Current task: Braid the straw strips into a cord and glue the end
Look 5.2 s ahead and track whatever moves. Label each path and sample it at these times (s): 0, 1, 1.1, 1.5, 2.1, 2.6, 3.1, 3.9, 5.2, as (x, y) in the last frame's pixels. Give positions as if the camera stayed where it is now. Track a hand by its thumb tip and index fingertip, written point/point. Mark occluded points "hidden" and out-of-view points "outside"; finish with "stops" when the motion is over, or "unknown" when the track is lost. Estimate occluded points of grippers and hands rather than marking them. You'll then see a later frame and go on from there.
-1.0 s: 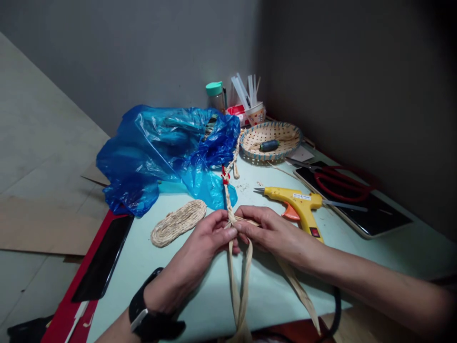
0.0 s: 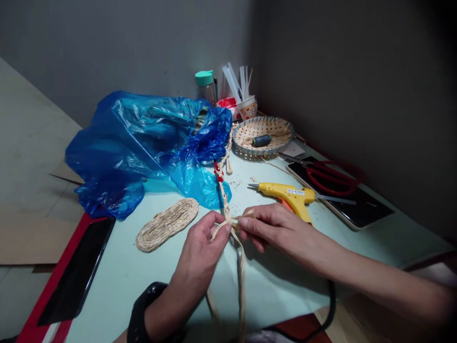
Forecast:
left hand: (234, 222)/(227, 232) (228, 224)/(224, 223) (228, 224)/(225, 223) (232, 226)/(231, 227) (235, 231)/(224, 218) (214, 251)/(215, 239) (228, 263)/(234, 268) (238, 229)/(235, 236) (233, 239)/(228, 235)
right hand: (238, 221)/(246, 245) (239, 252)/(244, 270) (240, 236)/(238, 244) (234, 229)/(240, 246) (227, 234)/(236, 252) (230, 232)/(232, 253) (232, 234)/(233, 259) (248, 237)/(246, 243) (224, 237)/(233, 252)

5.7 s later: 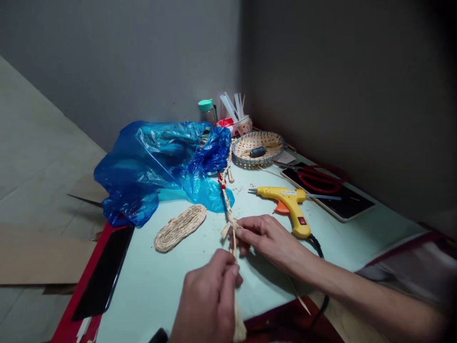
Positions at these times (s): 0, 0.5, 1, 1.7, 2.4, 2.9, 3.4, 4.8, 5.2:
braided straw cord with loose strips: (232, 221) (238, 218) (238, 218) (236, 220) (224, 215) (223, 214) (223, 212) (217, 213) (207, 211)
red-handled scissors: (312, 176) (312, 176) (312, 176) (312, 176) (312, 176) (312, 176) (312, 176) hidden (244, 191)
left hand: (235, 265)/(242, 275) (236, 234)/(244, 234) (247, 233)/(246, 235) (242, 229)/(248, 242) (229, 226)/(228, 234) unknown
right hand: (235, 230)/(237, 249) (243, 230)/(240, 244) (243, 231)/(232, 222) (259, 282)/(244, 270) (282, 152)/(283, 160) (295, 135)/(289, 143) (305, 175)/(301, 174) unknown

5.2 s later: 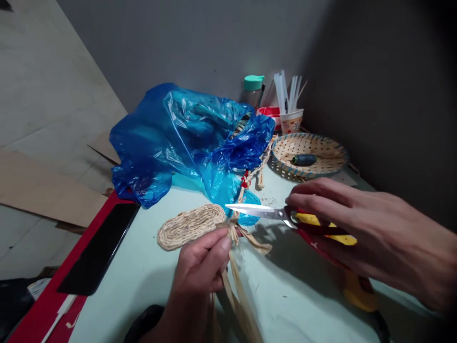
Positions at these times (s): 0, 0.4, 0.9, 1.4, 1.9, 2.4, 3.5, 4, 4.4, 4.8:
braided straw cord with loose strips: (233, 227) (236, 228) (234, 226) (238, 221) (236, 227) (238, 227) (243, 228) stops
red-handled scissors: (300, 221) (286, 249) (271, 280) (261, 257) (277, 254) (271, 273) (270, 267) (270, 264) (273, 267) (269, 260)
left hand: (234, 234)/(241, 238) (236, 234)/(242, 255) (236, 242)/(235, 251) (236, 241)/(234, 260) (235, 243)/(235, 260) (245, 252)/(233, 263) (242, 243)/(253, 264) (240, 244)/(253, 262) (241, 245)/(253, 266) (240, 243)/(253, 266)

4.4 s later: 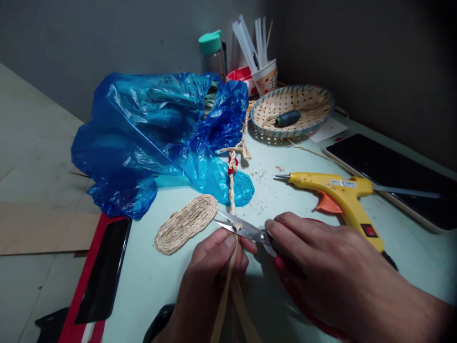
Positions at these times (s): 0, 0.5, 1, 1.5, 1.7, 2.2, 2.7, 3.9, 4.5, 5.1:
braided straw cord with loose strips: (234, 217) (232, 216) (230, 219) (234, 218) (236, 219) (231, 219) (232, 217) (233, 218) (240, 226) (252, 248)
red-handled scissors: (272, 243) (268, 237) (309, 243) (273, 227) (279, 220) (311, 239) (273, 237) hidden (368, 139) (381, 155)
left hand: (235, 232)/(249, 252) (233, 230)/(250, 251) (229, 223)/(244, 247) (238, 226)/(247, 253) (235, 219)/(241, 229) (233, 220)/(235, 225) (232, 220)/(234, 226) (233, 223)/(239, 235) (247, 235)/(248, 234) (268, 260)/(255, 260)
right hand: (284, 243)/(274, 248) (281, 242)/(273, 248) (293, 249)/(290, 237) (260, 226)/(262, 228) (262, 222)/(267, 225) (301, 249)/(290, 230) (273, 247)/(267, 241) unknown

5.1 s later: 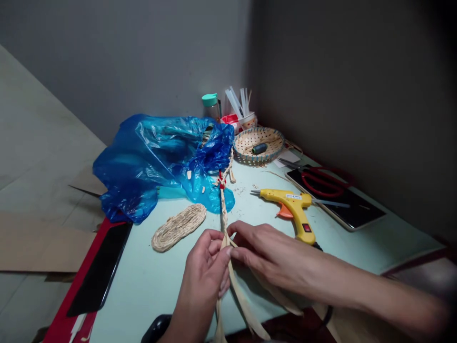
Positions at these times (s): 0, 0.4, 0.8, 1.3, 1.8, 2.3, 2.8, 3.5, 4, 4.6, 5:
braided straw cord with loose strips: (226, 233) (226, 236) (225, 237) (234, 242) (235, 240) (232, 242) (226, 240) (233, 241) (236, 241) (231, 244) (229, 251)
left hand: (235, 241)/(228, 244) (233, 250)/(233, 251) (229, 266)/(235, 269) (225, 259)/(228, 251) (239, 245)/(249, 247) (234, 251)/(239, 265) (231, 250)/(239, 250) (243, 302)/(251, 272) (245, 249)/(247, 251) (237, 253)/(244, 255) (239, 259)/(245, 256)
right hand: (233, 245)/(234, 254) (229, 240)/(236, 259) (227, 243)/(237, 267) (234, 252)/(237, 272) (241, 257)/(240, 275) (256, 282)/(242, 274) (234, 255)/(231, 252) (236, 248)/(227, 264) (239, 255)/(229, 269) (257, 306)/(237, 295) (233, 259)/(231, 264)

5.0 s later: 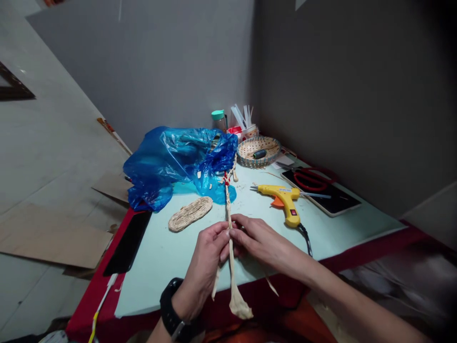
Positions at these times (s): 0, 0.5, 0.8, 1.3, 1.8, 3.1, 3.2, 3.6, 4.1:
left hand: (237, 227)/(242, 228) (228, 235)/(229, 238) (238, 260)/(249, 261) (240, 227)/(240, 230) (239, 230)/(244, 234) (235, 266)/(239, 260) (244, 280)/(250, 261) (232, 243)/(230, 228) (243, 235)/(247, 245)
right hand: (232, 227)/(231, 234) (231, 225)/(239, 246) (233, 227)/(227, 242) (236, 230)/(237, 245) (253, 256)/(245, 256) (234, 227)/(239, 250) (234, 226)/(236, 248) (238, 229)/(235, 247) (250, 246)/(248, 259)

